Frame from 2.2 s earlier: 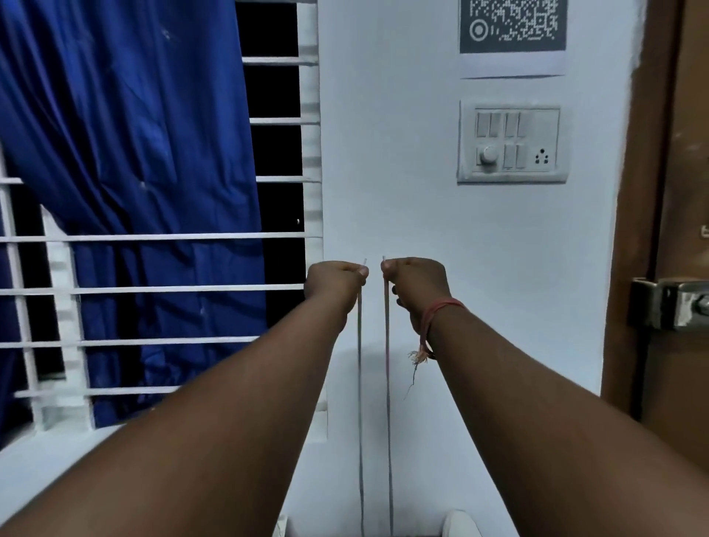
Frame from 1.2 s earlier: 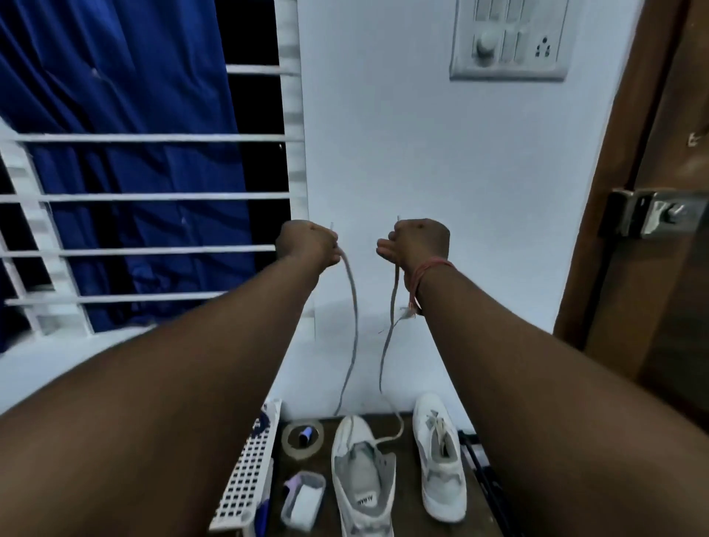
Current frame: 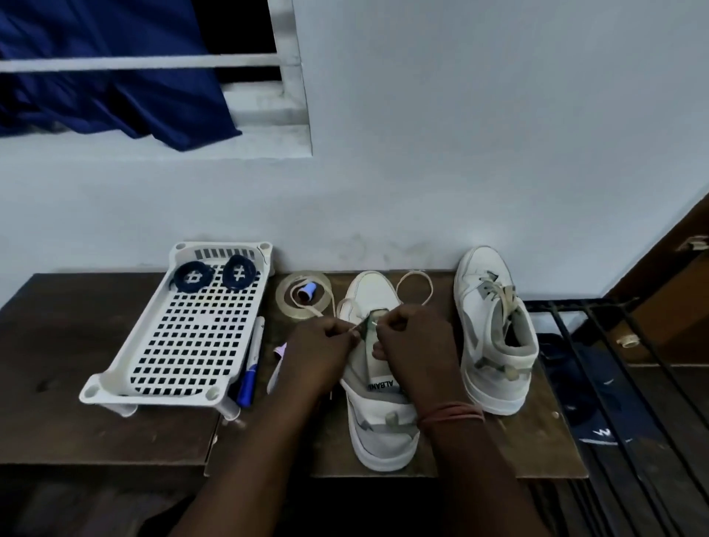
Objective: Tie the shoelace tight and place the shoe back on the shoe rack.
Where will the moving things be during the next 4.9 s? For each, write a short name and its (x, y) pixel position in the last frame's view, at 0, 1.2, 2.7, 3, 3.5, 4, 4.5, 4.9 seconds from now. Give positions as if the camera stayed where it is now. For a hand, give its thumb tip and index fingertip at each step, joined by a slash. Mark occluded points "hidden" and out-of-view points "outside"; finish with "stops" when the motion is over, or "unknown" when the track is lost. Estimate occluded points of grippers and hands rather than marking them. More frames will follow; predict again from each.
off-white shoelace: (366, 317) (359, 314) (324, 299) (340, 324) (351, 310) (332, 322) (342, 292) (342, 308)
left hand: (356, 333)/(364, 336) (352, 331)/(360, 326) (265, 251)/(276, 271) (313, 290)/(316, 317) (347, 310)/(347, 311) (337, 269)/(366, 265) (314, 252)/(355, 250) (274, 257)/(298, 276)
right hand: (383, 327)/(372, 325) (370, 323)/(363, 314) (394, 327)/(395, 314) (398, 332)/(396, 317) (396, 331)/(393, 314) (323, 305)/(318, 309) (330, 310)/(329, 313) (408, 264)/(394, 274)

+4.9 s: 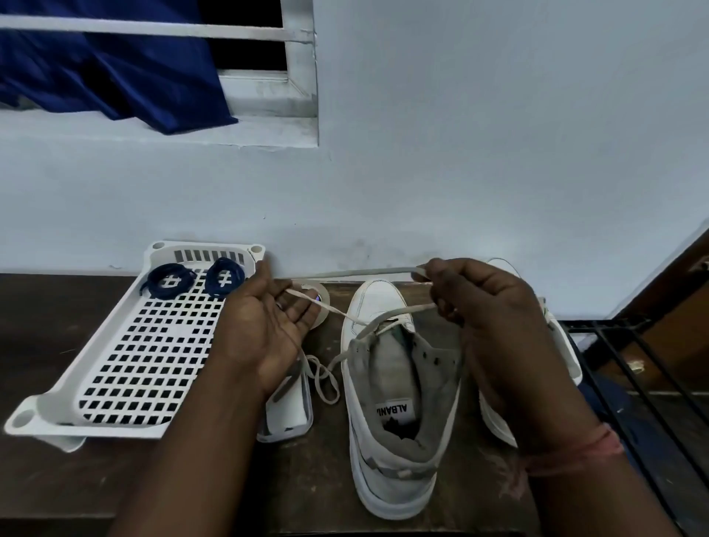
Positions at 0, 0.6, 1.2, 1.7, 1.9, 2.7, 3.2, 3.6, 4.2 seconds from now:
white sneaker: (393, 399) (393, 399) (393, 399) (400, 405) (409, 405) (404, 399) (402, 399) (397, 399) (395, 400)
off-white shoelace: (349, 316) (381, 308) (351, 298) (400, 279) (411, 313) (393, 334) (399, 326) (407, 332) (402, 332)
left hand: (269, 255)/(296, 279) (366, 267)/(368, 255) (319, 270)/(320, 246) (391, 268)/(394, 273) (404, 294)/(409, 299) (402, 330)/(401, 334) (408, 330)/(407, 323) (383, 338)/(372, 317) (379, 338)/(351, 313)
right hand: (435, 262)/(418, 274) (411, 282)/(401, 266) (420, 288)/(401, 282) (396, 331)/(413, 323) (409, 332)/(404, 341) (408, 334)/(403, 338) (404, 338)/(392, 343) (471, 286)/(462, 284) (445, 287)/(429, 301)

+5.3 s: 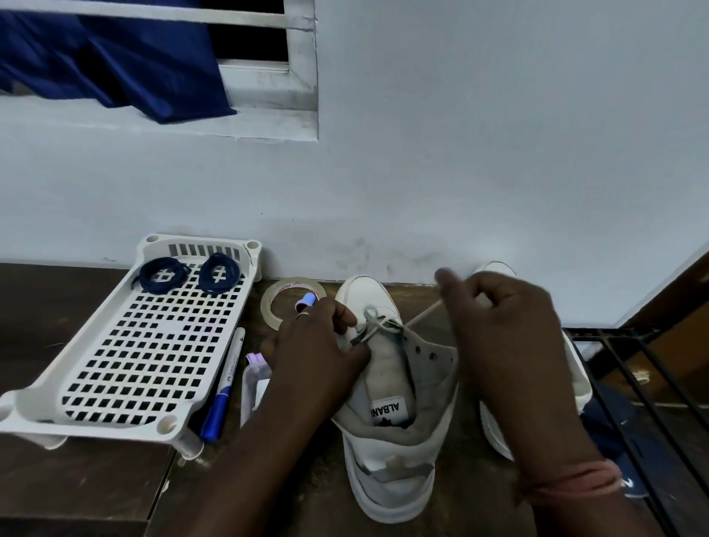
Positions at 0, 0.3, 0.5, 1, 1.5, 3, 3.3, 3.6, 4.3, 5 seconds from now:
white sneaker: (391, 400) (390, 400) (391, 400) (385, 399) (369, 398) (369, 398) (369, 398) (369, 398) (366, 397) (362, 397)
off-white shoelace: (405, 326) (417, 318) (405, 326) (374, 325) (374, 329) (389, 321) (376, 283) (369, 305) (363, 328) (355, 332)
left hand: (363, 339)/(351, 319) (361, 332)/(350, 328) (366, 314)/(348, 345) (358, 309)/(326, 343) (338, 311)/(300, 328) (383, 305)/(379, 276) (344, 292)/(356, 296) (312, 290)/(322, 292) (366, 341)/(348, 348) (342, 348)/(347, 346)
right hand: (441, 272)/(458, 325) (546, 221)/(548, 271) (431, 286)/(456, 304) (392, 318)/(395, 359) (408, 314)/(390, 346) (404, 280)/(395, 271) (469, 233)/(480, 213) (490, 258)/(496, 231) (373, 292)/(356, 286) (358, 337)/(357, 341)

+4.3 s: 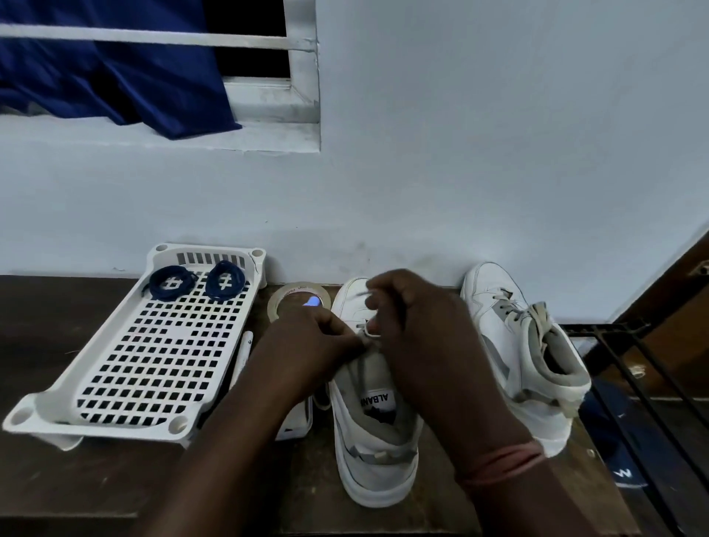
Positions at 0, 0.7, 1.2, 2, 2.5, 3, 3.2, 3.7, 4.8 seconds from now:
off-white shoelace: (369, 327) (360, 331) (363, 328) (330, 328) (318, 307) (332, 327) (319, 313) (328, 323) (338, 306)
left hand: (371, 340)/(355, 347) (349, 348)/(353, 345) (323, 348)/(349, 351) (249, 277)/(245, 276) (245, 235)/(256, 260) (330, 325)/(319, 343) (249, 243)/(234, 277) (301, 301)/(302, 285) (318, 281)/(329, 281)
right hand: (378, 293)/(362, 287) (364, 336)/(362, 340) (363, 333)/(361, 342) (390, 333)/(419, 327) (391, 339)/(404, 338) (402, 341)/(405, 335) (400, 342)/(403, 335) (400, 339)/(404, 332) (395, 337)/(402, 326)

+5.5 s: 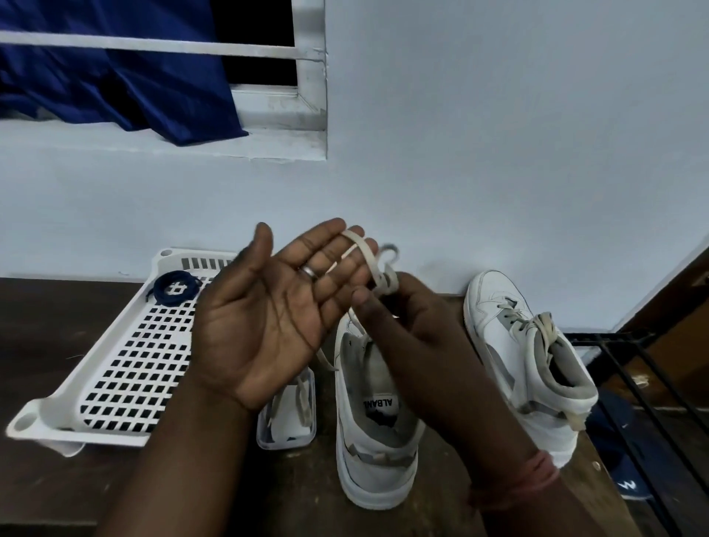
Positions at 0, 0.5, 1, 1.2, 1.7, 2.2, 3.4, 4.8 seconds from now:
off-white shoelace: (374, 273) (340, 321) (388, 314) (381, 322) (381, 325) (394, 336) (394, 334) (415, 335)
left hand: (278, 225)/(333, 236) (218, 267)/(261, 274) (395, 312)/(402, 265) (372, 304)/(385, 296) (382, 308)/(397, 292) (387, 332)/(384, 343) (396, 335)/(391, 337) (367, 333)/(346, 315)
right hand: (356, 293)/(351, 295) (450, 288)/(440, 308) (415, 311)/(380, 289) (403, 301)/(417, 295) (390, 299)/(403, 299) (399, 347)/(397, 350) (409, 355)/(398, 353) (474, 268)/(477, 326)

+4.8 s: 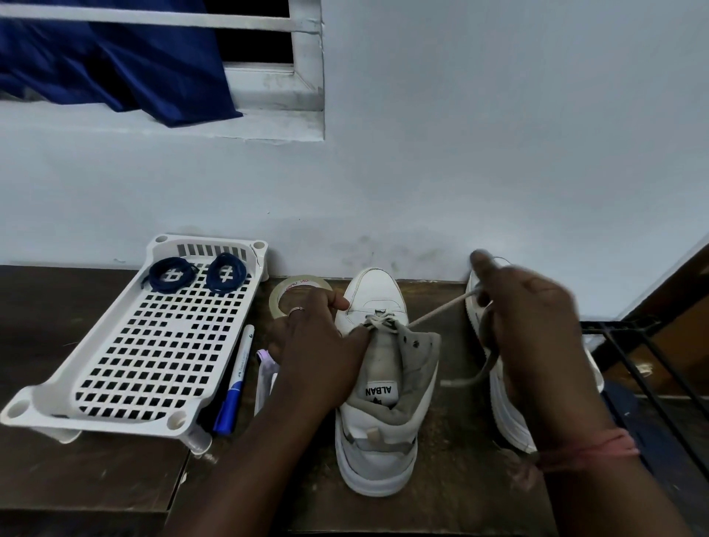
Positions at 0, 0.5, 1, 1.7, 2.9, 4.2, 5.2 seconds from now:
off-white shoelace: (415, 322) (383, 320) (382, 319) (381, 313) (422, 306) (394, 287) (376, 307)
left hand: (367, 320)/(345, 302) (332, 284)/(357, 329) (340, 306)/(340, 318) (336, 292)/(337, 320) (370, 283)/(371, 288) (314, 281)/(311, 294) (391, 321)/(364, 329)
right hand: (477, 252)/(480, 312) (420, 304)/(410, 333) (398, 301)/(382, 335) (417, 304)/(419, 329) (463, 275)/(459, 271) (468, 270)/(467, 273) (390, 273)/(384, 274)

